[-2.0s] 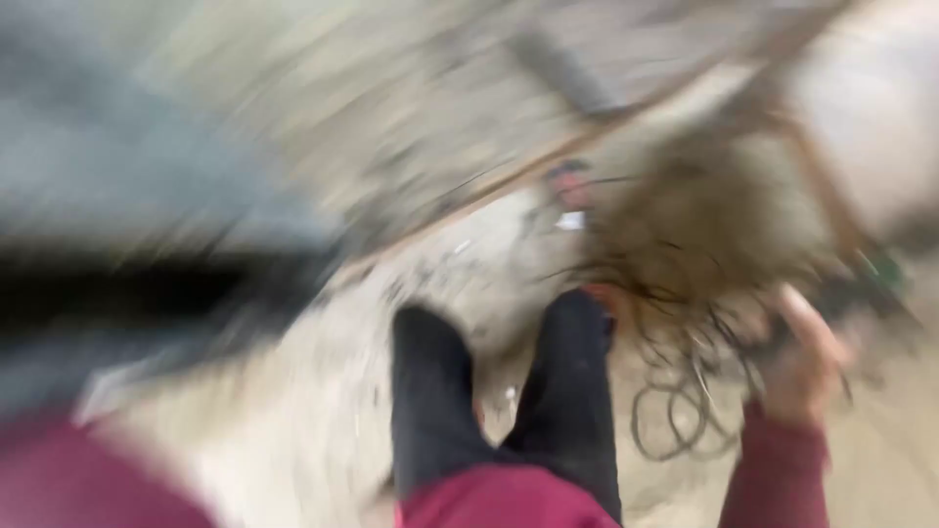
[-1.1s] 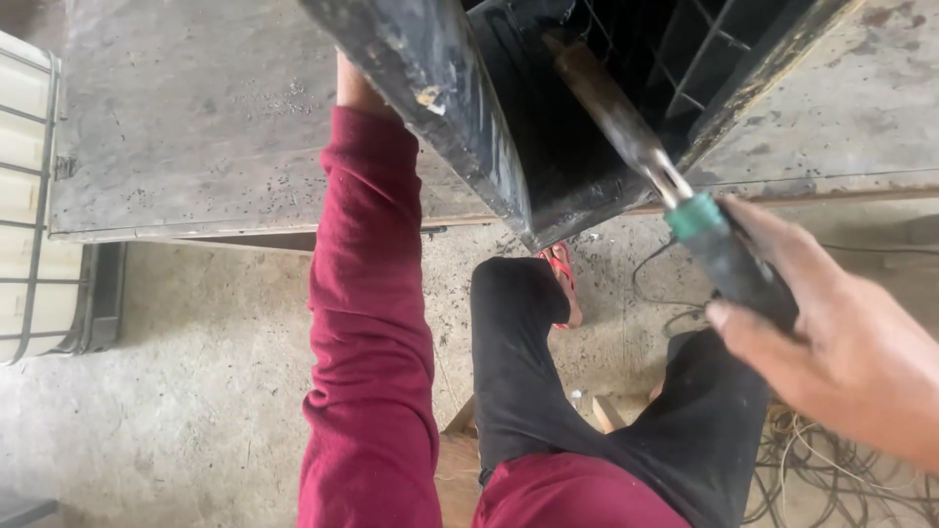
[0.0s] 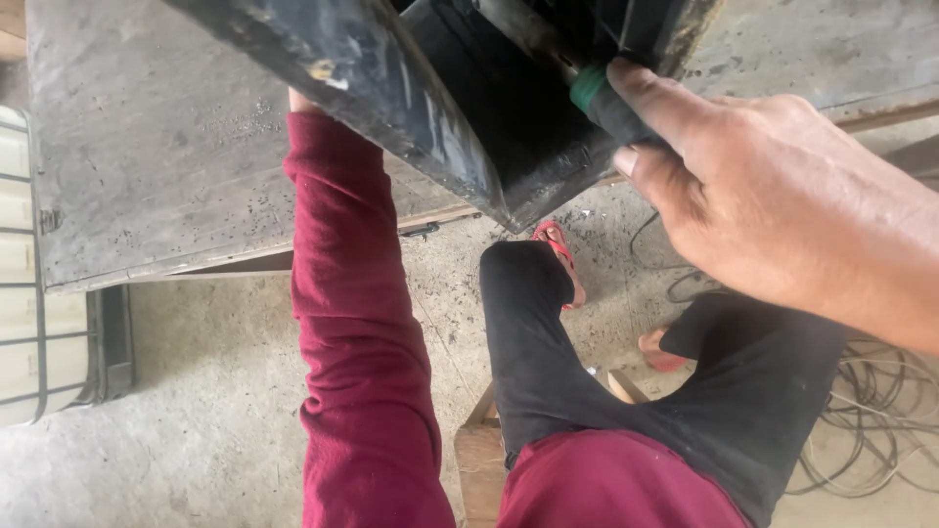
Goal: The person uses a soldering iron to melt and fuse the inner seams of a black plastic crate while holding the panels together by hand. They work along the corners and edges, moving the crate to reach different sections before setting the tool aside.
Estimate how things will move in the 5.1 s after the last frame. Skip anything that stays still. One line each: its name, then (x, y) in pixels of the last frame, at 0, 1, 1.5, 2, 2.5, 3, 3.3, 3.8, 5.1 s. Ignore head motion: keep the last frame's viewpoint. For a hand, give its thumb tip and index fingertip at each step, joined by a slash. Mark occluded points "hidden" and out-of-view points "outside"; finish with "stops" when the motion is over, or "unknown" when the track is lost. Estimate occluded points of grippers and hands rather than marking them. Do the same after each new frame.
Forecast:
green-handled soldering iron: (580, 76) (565, 67) (540, 112) (551, 117) (549, 118) (539, 126) (550, 128) (568, 146) (567, 141)
black plastic crate: (491, 81) (498, 86) (377, 83) (381, 104) (388, 97) (380, 106) (395, 115) (410, 126) (417, 123)
left hand: (338, 31)/(355, 33) (320, 18)/(357, 11) outside (321, 71)/(345, 41) (293, 138)/(312, 93) (476, 197)/(434, 182) (494, 209)/(461, 188) (496, 212)/(416, 204) (480, 206)/(485, 201)
right hand: (625, 162)/(628, 64) (629, 132)/(625, 40) (593, 228)/(599, 151) (603, 244)/(601, 132) (607, 243)/(594, 139) (603, 237)/(592, 128) (611, 231)/(603, 131) (638, 252)/(621, 150) (638, 251)/(624, 138)

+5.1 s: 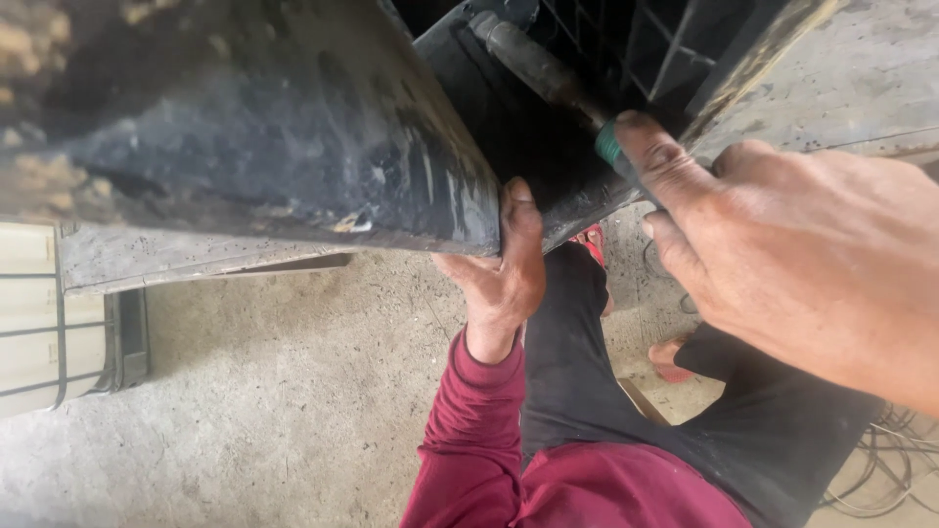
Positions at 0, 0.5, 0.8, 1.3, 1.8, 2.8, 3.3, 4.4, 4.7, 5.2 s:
green-handled soldering iron: (597, 123) (590, 124) (591, 114) (607, 141) (600, 124) (610, 143) (612, 140) (620, 159) (623, 153) (631, 157)
black plastic crate: (440, 103) (431, 101) (427, 93) (462, 92) outside (447, 65) (460, 76) (520, 111) (525, 110) (527, 119)
left hand: (501, 191)/(507, 185) (501, 191)/(457, 203) (490, 182)/(492, 174) (517, 191)/(436, 159) (502, 184)/(482, 160) (514, 190)/(437, 159) (517, 188)/(466, 172) (502, 195)/(388, 177) (504, 195)/(386, 193) (515, 188)/(398, 162)
right hand: (668, 241)/(658, 121) (647, 248)/(637, 125) (656, 243)/(647, 134) (662, 236)/(657, 132) (680, 239)/(673, 110) (669, 253)/(661, 131) (671, 261)/(661, 146) (690, 267)/(687, 154) (697, 253)/(693, 144) (710, 252)/(706, 153)

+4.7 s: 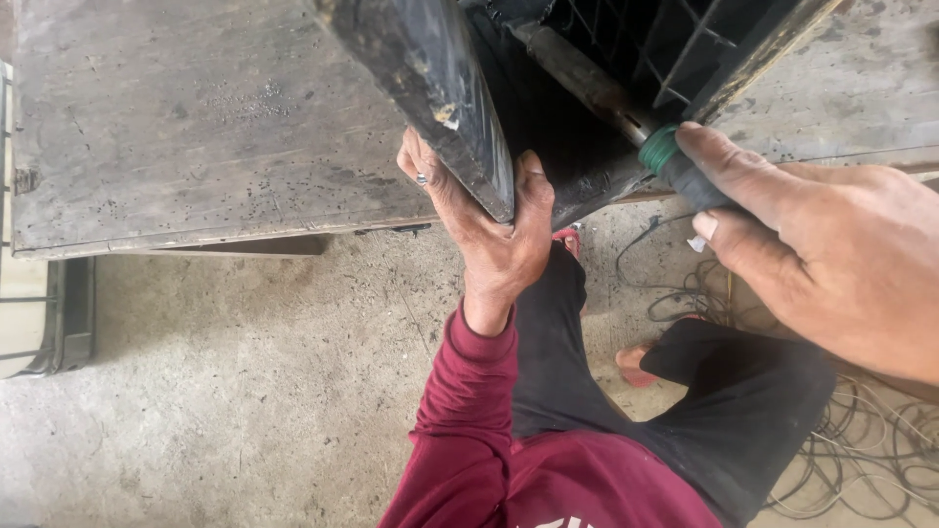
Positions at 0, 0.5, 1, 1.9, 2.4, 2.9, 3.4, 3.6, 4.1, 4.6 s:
green-handled soldering iron: (640, 135) (644, 141) (647, 144) (661, 127) (663, 112) (660, 107) (655, 112) (651, 121) (674, 134) (664, 141)
black plastic crate: (558, 81) (562, 87) (561, 88) (543, 68) (557, 56) (525, 69) (528, 69) (525, 74) (547, 79) (546, 90)
left hand: (521, 170)/(420, 145) (535, 161)/(436, 114) (527, 166)/(419, 159) (526, 172)/(432, 116) (555, 166)/(469, 129) (541, 148)/(551, 159) (540, 151)/(552, 159) (540, 151)/(549, 151) (545, 155)/(433, 124) (540, 153)/(436, 126)
right hand: (704, 229)/(702, 132) (713, 232)/(712, 142) (712, 227)/(714, 140) (714, 199)/(697, 122) (733, 199)/(721, 112) (724, 188)/(711, 100) (714, 201)/(708, 105) (708, 216)/(703, 122) (738, 216)/(739, 132) (731, 221)/(730, 136)

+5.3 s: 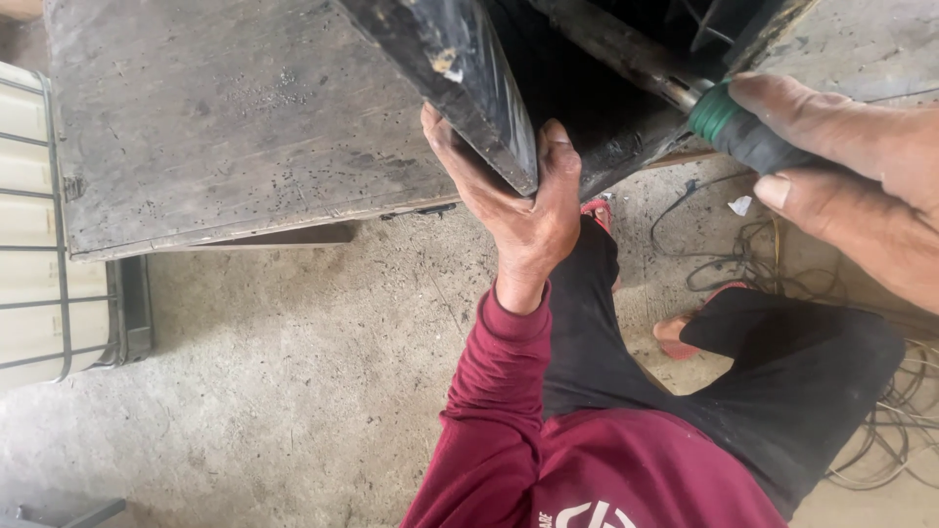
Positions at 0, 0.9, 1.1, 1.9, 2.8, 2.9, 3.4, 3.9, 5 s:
green-handled soldering iron: (687, 97) (686, 94) (687, 95) (685, 95) (706, 128) (709, 129) (711, 126) (736, 100) (709, 115)
black plastic crate: (565, 73) (556, 75) (556, 76) (548, 74) (574, 83) (576, 83) (585, 90) (594, 71) (490, 31)
left hand: (553, 137)/(444, 117) (556, 136)/(434, 126) (557, 135)/(433, 122) (564, 141)/(434, 130) (554, 135)/(465, 100) (554, 134)/(464, 97) (552, 135)/(468, 89) (555, 141)/(476, 105) (564, 153)/(512, 139)
right hand: (776, 184)/(745, 87) (759, 184)/(741, 82) (756, 191)/(742, 99) (752, 185)/(733, 94) (784, 223)/(785, 136) (785, 220)/(781, 134) (791, 212)/(784, 122) (808, 172)/(784, 90) (803, 214)/(777, 114)

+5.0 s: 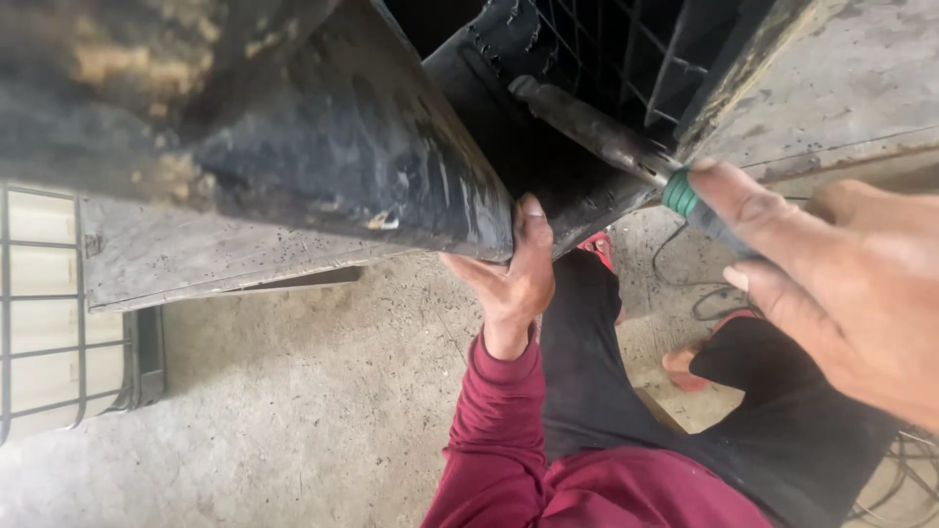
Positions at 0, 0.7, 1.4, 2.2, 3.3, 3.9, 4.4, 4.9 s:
green-handled soldering iron: (660, 173) (665, 173) (695, 186) (687, 172) (677, 171) (683, 172) (682, 177) (715, 192)
black plastic crate: (455, 103) (435, 109) (465, 109) (474, 120) (465, 124) (494, 129) (495, 134) (551, 145)
left hand: (533, 205)/(480, 198) (535, 207)/(470, 200) (528, 190)/(417, 185) (532, 193)/(414, 181) (530, 190)/(420, 173) (540, 193)/(414, 182) (542, 192)/(412, 184) (532, 191)/(447, 165)
right hand: (753, 266)/(722, 173) (753, 279)/(728, 185) (791, 277)/(772, 189) (784, 256)/(746, 167) (765, 273)/(736, 176) (770, 261)/(745, 181) (767, 268)/(746, 183) (799, 286)/(781, 209)

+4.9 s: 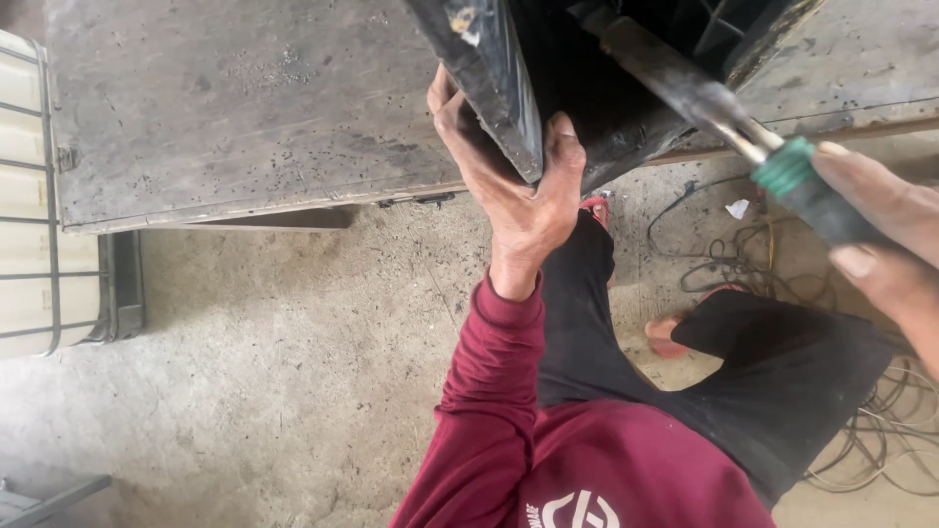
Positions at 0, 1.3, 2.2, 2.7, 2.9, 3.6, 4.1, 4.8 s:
green-handled soldering iron: (753, 144) (748, 139) (750, 135) (745, 134) (743, 135) (746, 137) (734, 153) (761, 158)
black plastic crate: (594, 70) (598, 75) (558, 61) (557, 63) (549, 65) (552, 68) (586, 72) (591, 82)
left hand: (564, 125)/(478, 84) (559, 135)/(483, 96) (573, 134)/(441, 116) (573, 135)/(449, 134) (574, 138)/(446, 135) (575, 139)/(439, 127) (547, 128)/(472, 78) (549, 129)/(465, 76)
right hand: (829, 245)/(822, 162) (837, 233)/(814, 147) (832, 243)/(814, 145) (825, 241)/(808, 143) (823, 240)/(806, 142) (833, 248)/(811, 144) (817, 255)/(815, 170) (851, 249)/(847, 170)

